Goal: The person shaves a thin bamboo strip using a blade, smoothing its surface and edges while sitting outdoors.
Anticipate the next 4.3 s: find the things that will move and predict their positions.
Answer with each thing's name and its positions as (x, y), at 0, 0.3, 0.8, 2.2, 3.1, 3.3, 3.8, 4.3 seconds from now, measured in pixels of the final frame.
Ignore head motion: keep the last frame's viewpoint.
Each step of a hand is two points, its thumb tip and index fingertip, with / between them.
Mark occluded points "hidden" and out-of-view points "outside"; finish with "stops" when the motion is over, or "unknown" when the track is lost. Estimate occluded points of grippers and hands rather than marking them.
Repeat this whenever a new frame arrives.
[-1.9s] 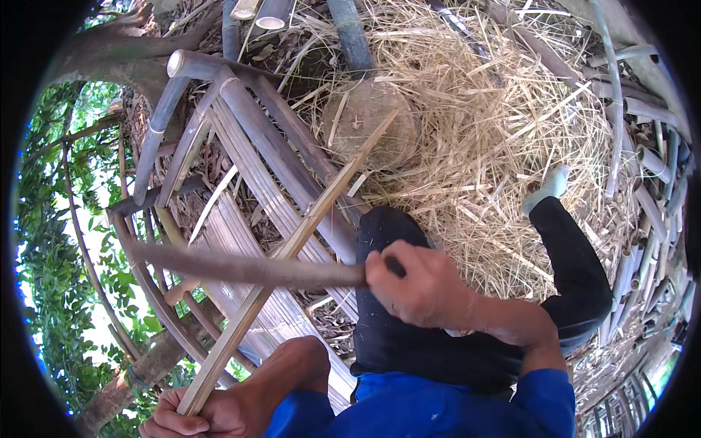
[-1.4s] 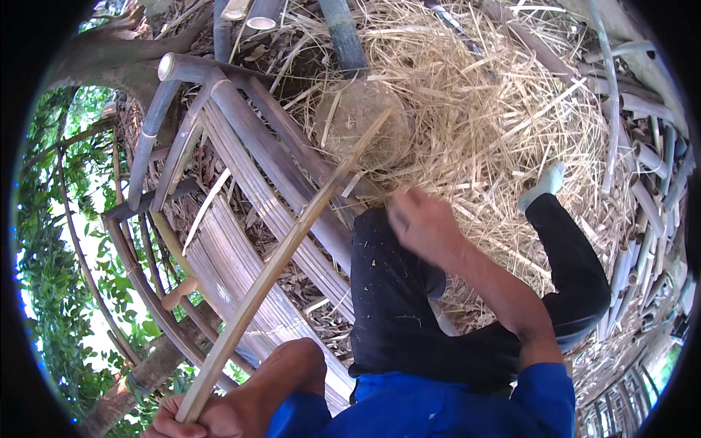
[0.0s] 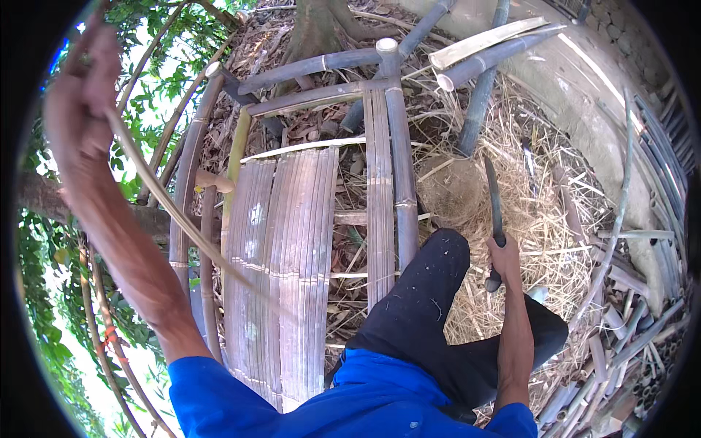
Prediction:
machete with black handle: (496, 217) (464, 190) (393, 194) (366, 171) (372, 171) (370, 176) (400, 181) (435, 175)
long pale bamboo strip: hidden (264, 195) (332, 213) (355, 226) (357, 224) (353, 224) (347, 227) (364, 231)
right hand: (489, 239)/(494, 243) (454, 224)/(462, 228) (394, 219)/(403, 207) (349, 187)/(371, 172) (355, 188)/(373, 175) (354, 192)/(372, 177) (398, 208)/(406, 191) (451, 218)/(456, 193)

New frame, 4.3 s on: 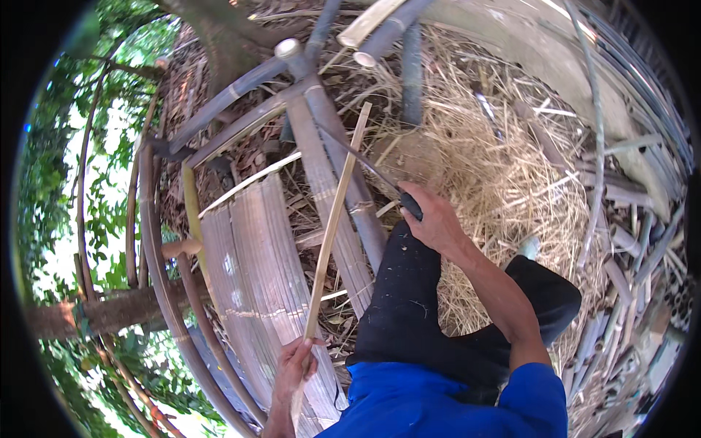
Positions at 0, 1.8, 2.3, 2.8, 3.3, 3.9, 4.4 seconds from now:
machete with black handle: (375, 171) (394, 191) (419, 178) (421, 208) (433, 193) (450, 148) (385, 166)
long pale bamboo strip: (325, 252) (378, 240) (385, 238) (376, 236) (384, 231) (347, 249) (290, 248)
left hand: (310, 342)/(320, 341) (341, 344)/(330, 324) (337, 339)/(330, 318) (328, 335)/(319, 312) (328, 330)/(322, 307) (288, 331)/(283, 326) (291, 264)/(304, 273)
right hand: (408, 210)/(403, 183) (432, 211)/(443, 200) (434, 213)/(441, 205) (429, 219)/(436, 208) (433, 209)/(439, 199) (456, 185)/(466, 179) (411, 214)/(424, 204)

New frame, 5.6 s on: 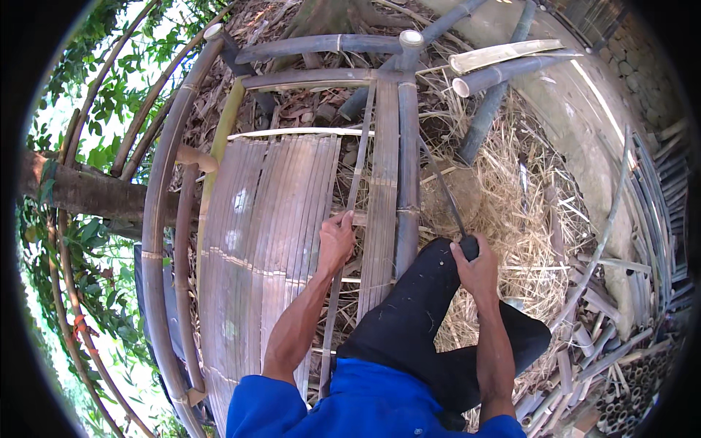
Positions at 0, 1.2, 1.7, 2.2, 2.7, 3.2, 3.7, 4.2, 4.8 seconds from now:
machete with black handle: (449, 199) (478, 208) (437, 174) (406, 194) (409, 173) (489, 211) (427, 301) (430, 298) (451, 273)
long pale bamboo strip: (346, 230) (356, 257) (365, 237) (371, 234) (343, 233) (426, 262) (428, 279) (425, 278) (421, 277)
narrow brown bamboo slat: hidden hidden hidden hidden (358, 232) (349, 208) stops
left hand: (349, 214)/(355, 220) (356, 269)/(341, 257) (368, 245)/(362, 252) (370, 245)/(367, 255) (340, 254)/(340, 265) (380, 309)/(370, 322) (392, 317)/(378, 323) (381, 323)/(367, 329) (360, 336)/(348, 342)
right hand: (454, 245)/(469, 237) (484, 250)/(493, 246) (458, 199)/(459, 183) (431, 201)/(413, 187) (441, 192)/(447, 187) (496, 246)/(505, 253) (436, 316)/(454, 319) (446, 306)/(461, 312) (457, 295)/(469, 301)

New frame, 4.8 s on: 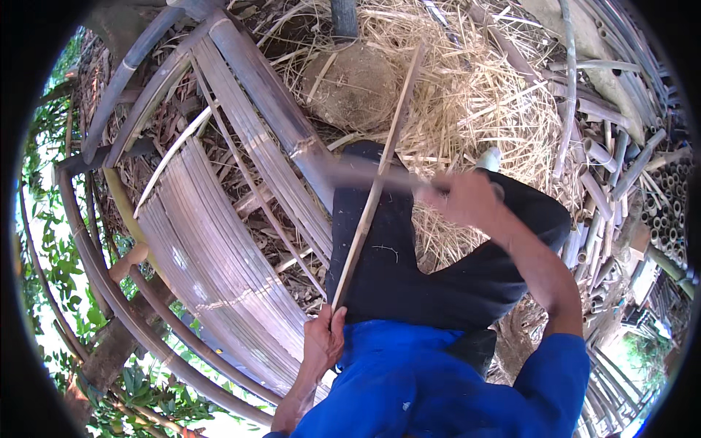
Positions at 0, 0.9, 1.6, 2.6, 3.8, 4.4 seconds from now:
machete with black handle: (400, 181) (389, 238) (430, 88) (412, 148) (440, 75) (457, 45)
long pale bamboo strip: (372, 203) (368, 201) (372, 209) (365, 207) (373, 221) (260, 218)
left hand: (345, 309)/(340, 318) (340, 312)/(338, 319) (338, 324)/(333, 330) (335, 307)/(342, 293) (326, 327)/(341, 321) (290, 297)/(284, 280)
right hand: (420, 206)/(444, 198) (407, 254)/(434, 234) (452, 111)/(469, 123) (434, 166)/(456, 166) (459, 95)/(480, 111) (467, 58)/(477, 89)

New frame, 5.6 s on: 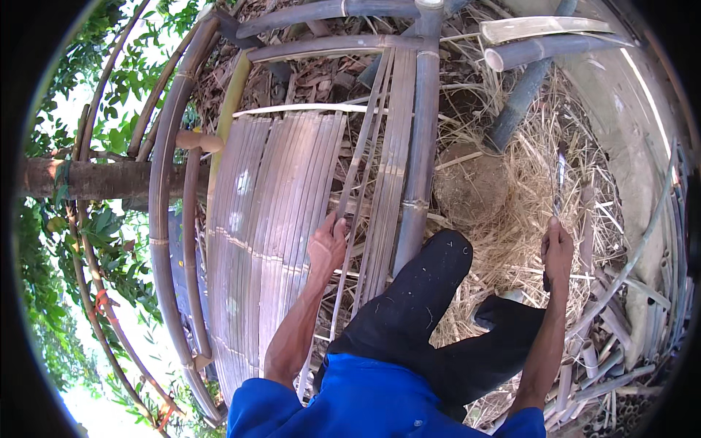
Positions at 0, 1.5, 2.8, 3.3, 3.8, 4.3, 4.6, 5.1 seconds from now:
machete with black handle: (556, 210) (575, 254) (607, 332) (543, 312) (508, 347) (449, 366) (438, 309) (507, 283)
long pale bamboo strip: (341, 214) (312, 243) (340, 211) (445, 313) outside outside outside (496, 411)
left hand: (344, 220)/(338, 208) (312, 282)/(307, 270) (186, 171)/(212, 161) unknown
right hand: (553, 219)/(545, 243) (568, 275)/(547, 285) (593, 315)/(586, 312) (510, 342)/(530, 327) (476, 371)/(507, 358) (449, 409)/(473, 408) (441, 375)/(462, 369) (493, 301)/(503, 300)

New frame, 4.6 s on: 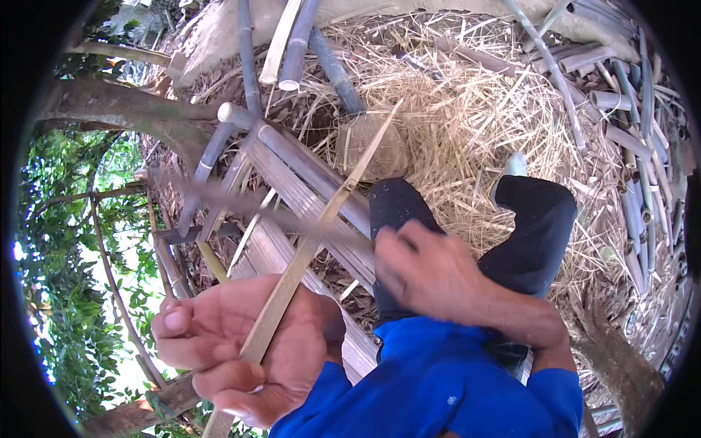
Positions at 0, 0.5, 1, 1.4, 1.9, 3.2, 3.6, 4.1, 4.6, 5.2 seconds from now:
machete with black handle: (290, 221) (419, 161) (349, 146) (330, 164) (357, 134) (334, 181) (339, 228) (387, 155) (360, 169) (365, 182)
long pale bamboo strip: (307, 250) (313, 214) (332, 166) (329, 169) (334, 150) (292, 237) (302, 212) (322, 179) stops
left hand: (216, 413)/(249, 377) (212, 393)/(241, 344) (254, 309)/(293, 238) (236, 309)/(278, 250) (206, 260)/(252, 222) unknown
right hand: (391, 254)/(391, 233) (429, 180)/(435, 171) (393, 185)/(401, 175) (397, 173)/(401, 167) (397, 148)/(400, 142) (385, 208)/(392, 196) (378, 215)/(376, 208) (413, 179)/(413, 171) (388, 181)/(394, 175) (401, 174)/(402, 168)

